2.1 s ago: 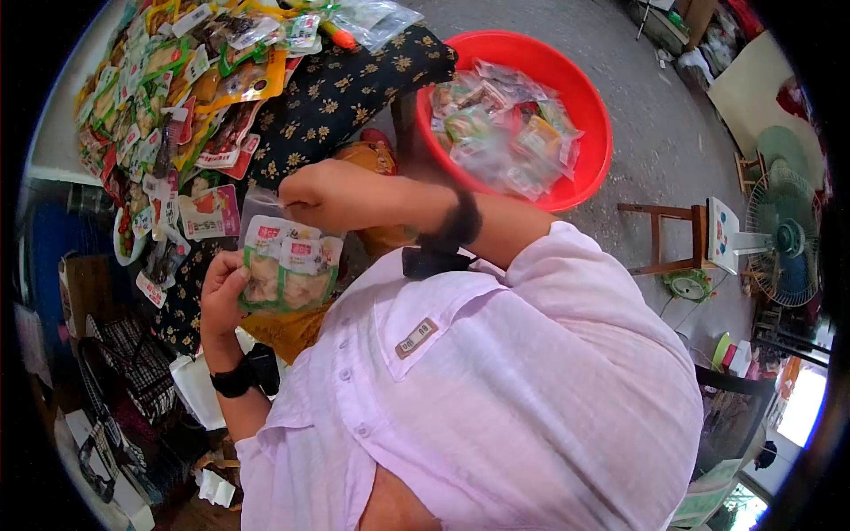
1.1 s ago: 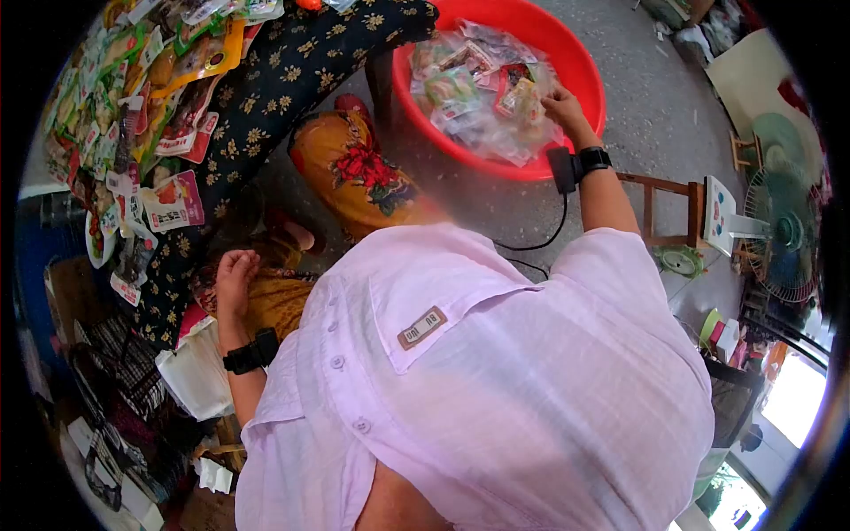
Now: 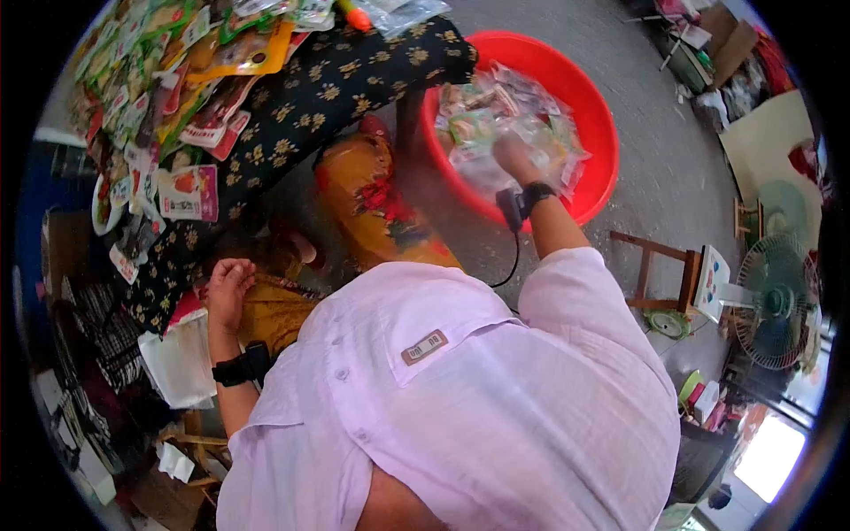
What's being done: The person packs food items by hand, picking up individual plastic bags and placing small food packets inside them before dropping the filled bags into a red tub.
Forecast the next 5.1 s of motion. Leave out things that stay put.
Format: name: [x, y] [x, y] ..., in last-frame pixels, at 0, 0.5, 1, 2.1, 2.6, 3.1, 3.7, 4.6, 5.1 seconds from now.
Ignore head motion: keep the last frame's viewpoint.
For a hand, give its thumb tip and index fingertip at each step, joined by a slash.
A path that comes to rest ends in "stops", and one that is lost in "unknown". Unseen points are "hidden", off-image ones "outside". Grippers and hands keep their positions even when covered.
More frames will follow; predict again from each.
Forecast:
clear plastic zip bag: hidden hidden hidden [209, 327] [215, 307] [216, 307] [213, 308] [112, 316] [131, 289]
left hand: [239, 265]/[241, 263] [189, 339]/[192, 338] [187, 371]/[180, 372] [231, 338]/[231, 334] [235, 318]/[243, 319] [243, 313]/[246, 314] [226, 319]/[225, 320] [122, 328]/[122, 332] [145, 287]/[144, 290]
right hand: [494, 146]/[494, 142] [356, 158]/[354, 149] [320, 183]/[311, 176] [227, 319]/[229, 314] [236, 319]/[240, 317] [235, 304]/[240, 308] [238, 306]/[240, 303] [213, 239]/[180, 215] [205, 236]/[183, 208]

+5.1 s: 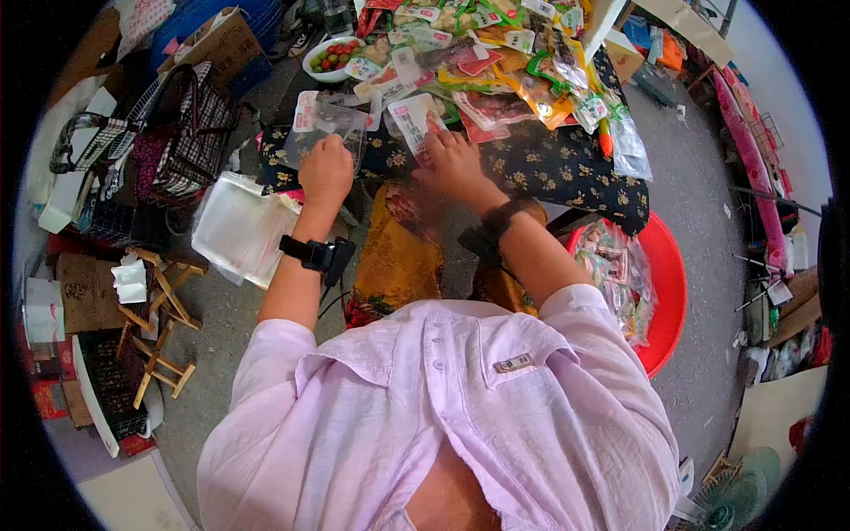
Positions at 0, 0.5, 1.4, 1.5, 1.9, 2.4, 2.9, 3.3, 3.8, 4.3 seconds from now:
clear plastic zip bag: [327, 133] [349, 93] [385, 133] [386, 132] [386, 132] [391, 126] [410, 142] [412, 142] [408, 146] [397, 143]
pink-and-white food packet: [420, 126] [436, 109] [466, 162] [464, 161] [440, 148] [411, 127] [414, 138] [418, 138] [414, 143] [411, 142]
white-backed dark snack packet with pink label: [438, 58] [438, 58] [438, 58] [438, 58] [438, 58] [438, 58] [438, 58] [440, 58] [446, 45] [380, 30]
left hand: [341, 146]/[334, 147] [357, 109]/[350, 106] [433, 146]/[430, 142] [436, 146]/[433, 142] [433, 148]/[429, 149] [440, 153]/[437, 149] [404, 91]/[396, 69] [407, 92]/[407, 53] [402, 63]/[413, 30] [389, 49]/[378, 18]
right hand: [423, 172]/[431, 139] [443, 134]/[444, 126] [490, 160]/[488, 150] [488, 155]/[488, 147] [460, 170]/[458, 163] [446, 162]/[447, 154] [460, 148]/[460, 144] stops

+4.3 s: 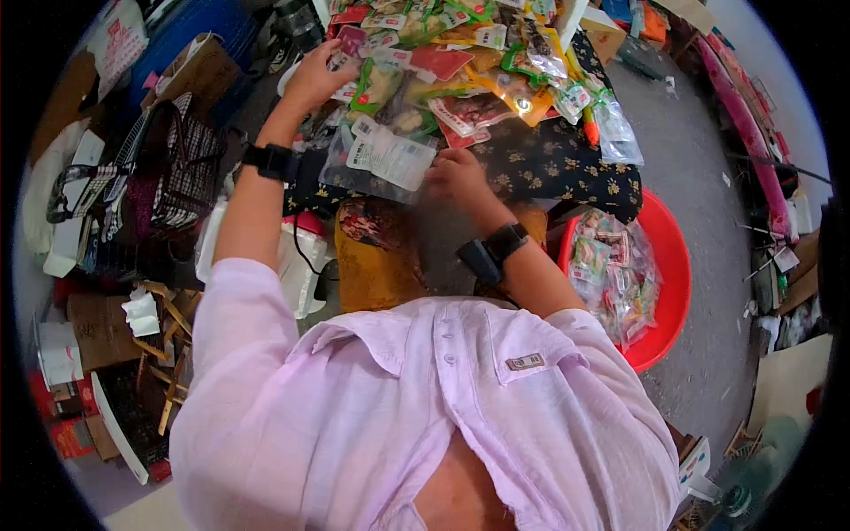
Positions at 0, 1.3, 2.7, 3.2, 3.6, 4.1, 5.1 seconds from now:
clear plastic zip bag: [376, 162] [372, 157] [372, 168] [376, 175] [376, 175] [389, 161] [430, 148]
pink-and-white food packet: [392, 157] [383, 158] [380, 175] [372, 180] [372, 178] [387, 167] [434, 175]
white-backed dark snack packet with pink label: [345, 48] [472, 166] [396, 167] [379, 178] [377, 178] hidden hidden
left hand: [354, 70]/[338, 39] [422, 182]/[409, 164] [423, 193]/[418, 190] [423, 198]/[421, 198] [403, 219]/[407, 195] [380, 177]/[378, 164] [364, 129]/[379, 124]
right hand: [439, 160]/[440, 156] [504, 183]/[506, 171] [429, 193]/[426, 178] [420, 193]/[417, 183] [416, 182]/[413, 179] [426, 166]/[423, 163] [475, 142]/[475, 142]

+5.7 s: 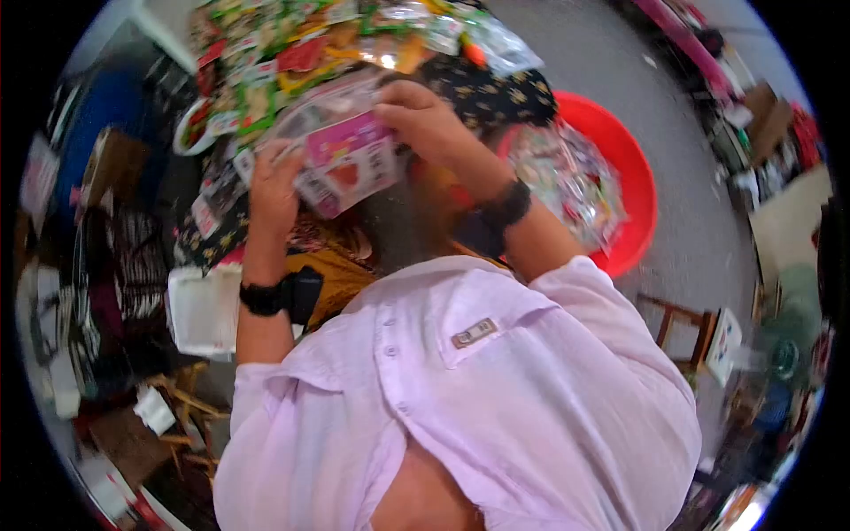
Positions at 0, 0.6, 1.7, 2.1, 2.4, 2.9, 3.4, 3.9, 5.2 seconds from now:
clear plastic zip bag: [339, 146] [382, 203] [591, 185] [584, 173] [584, 173] hidden hidden hidden hidden
pink-and-white food packet: [345, 162] [423, 208] [598, 185] hidden hidden hidden hidden hidden hidden
clear plastic zip bag: hidden hidden hidden hidden hidden hidden hidden [213, 313] [287, 230]
left hand: [299, 154]/[301, 146] [384, 181]/[387, 182] [356, 211]/[356, 210] [348, 209]/[348, 209] [306, 216]/[308, 216] [233, 283]/[225, 280] [220, 314]/[212, 315] [199, 311]/[201, 314] [310, 253]/[298, 250]
right hand: [376, 111]/[374, 107] [434, 174]/[431, 164] [622, 181]/[621, 183] [591, 192]/[591, 193] [530, 183]/[529, 182] [432, 176]/[427, 167] [416, 179]/[412, 172] [408, 182]/[402, 174] [298, 236]/[300, 239]

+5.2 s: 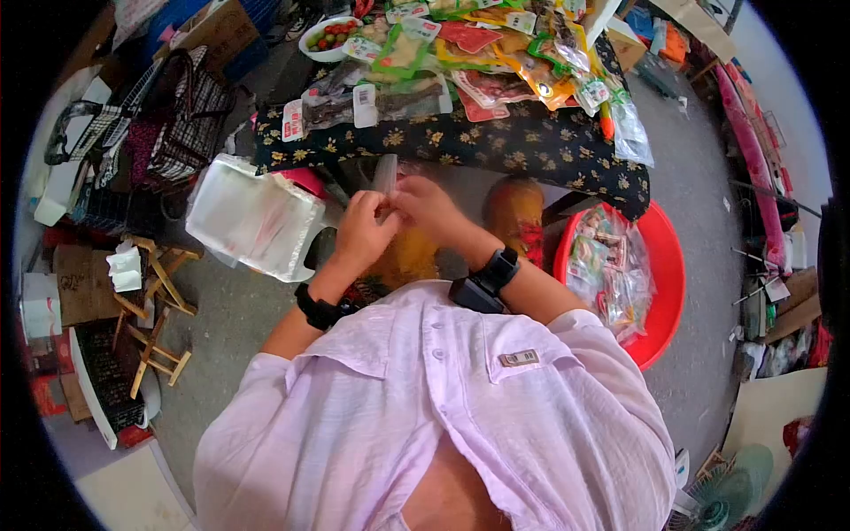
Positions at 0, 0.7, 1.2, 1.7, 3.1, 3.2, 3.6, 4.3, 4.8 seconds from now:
clear plastic zip bag: [385, 179] [377, 197] [382, 202] [383, 203] [366, 189] [364, 189] [360, 186] [356, 169] [306, 155]
left hand: [395, 214]/[384, 203] [387, 204]/[383, 208] [391, 211]/[388, 211] [391, 214]/[389, 214] [380, 180]/[382, 186] [381, 180]/[383, 186] [379, 179]/[379, 183] [381, 191]/[374, 166] [290, 163]/[287, 155]
right hand: [393, 192]/[391, 195] [393, 196]/[389, 199] [396, 196]/[394, 202] [397, 198]/[395, 205] [388, 191]/[388, 198] [386, 193]/[387, 199] [390, 188]/[390, 195] [389, 176]/[386, 181] [403, 113]/[410, 101]

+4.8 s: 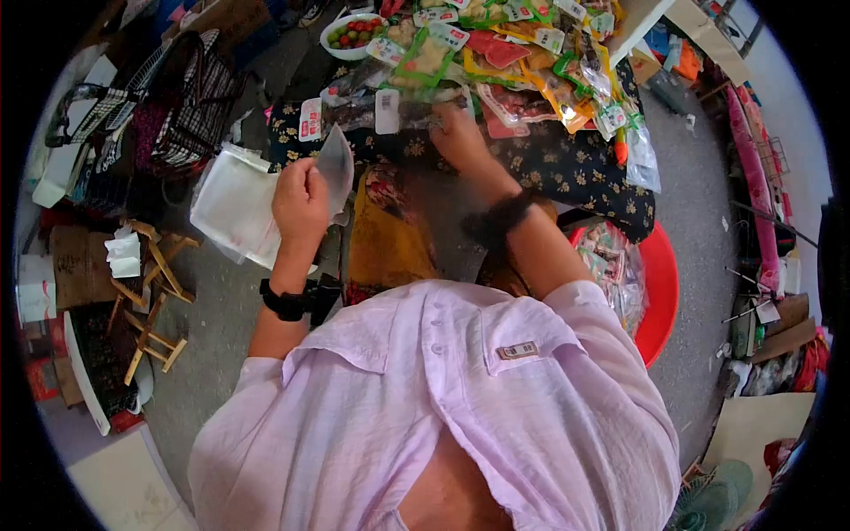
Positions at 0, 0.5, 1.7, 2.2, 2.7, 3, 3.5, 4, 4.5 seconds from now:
clear plastic zip bag: [332, 166] [340, 131] [340, 60] [377, 108] [397, 118] [403, 115] [411, 115] [431, 119] [426, 123]
clear packet of dark meat with barcode label: [422, 110] [414, 119] [476, 145] [487, 155] [472, 150] [432, 132] [437, 124] [434, 117] [435, 117]
left hand: [315, 173]/[312, 163] [335, 140]/[332, 130] [394, 77]/[390, 72] [430, 135]/[426, 130] [452, 148]/[451, 141] [453, 151]/[451, 149] [458, 151]/[462, 143] [429, 136]/[422, 123] [312, 114]/[295, 103]
right hand: [429, 127]/[437, 115] [429, 135]/[431, 116] [521, 157]/[524, 145] [525, 166]/[530, 157] [503, 162]/[502, 154] [472, 144]/[472, 139] [473, 150]/[471, 147] [478, 136]/[472, 128] [485, 139]/[484, 131]

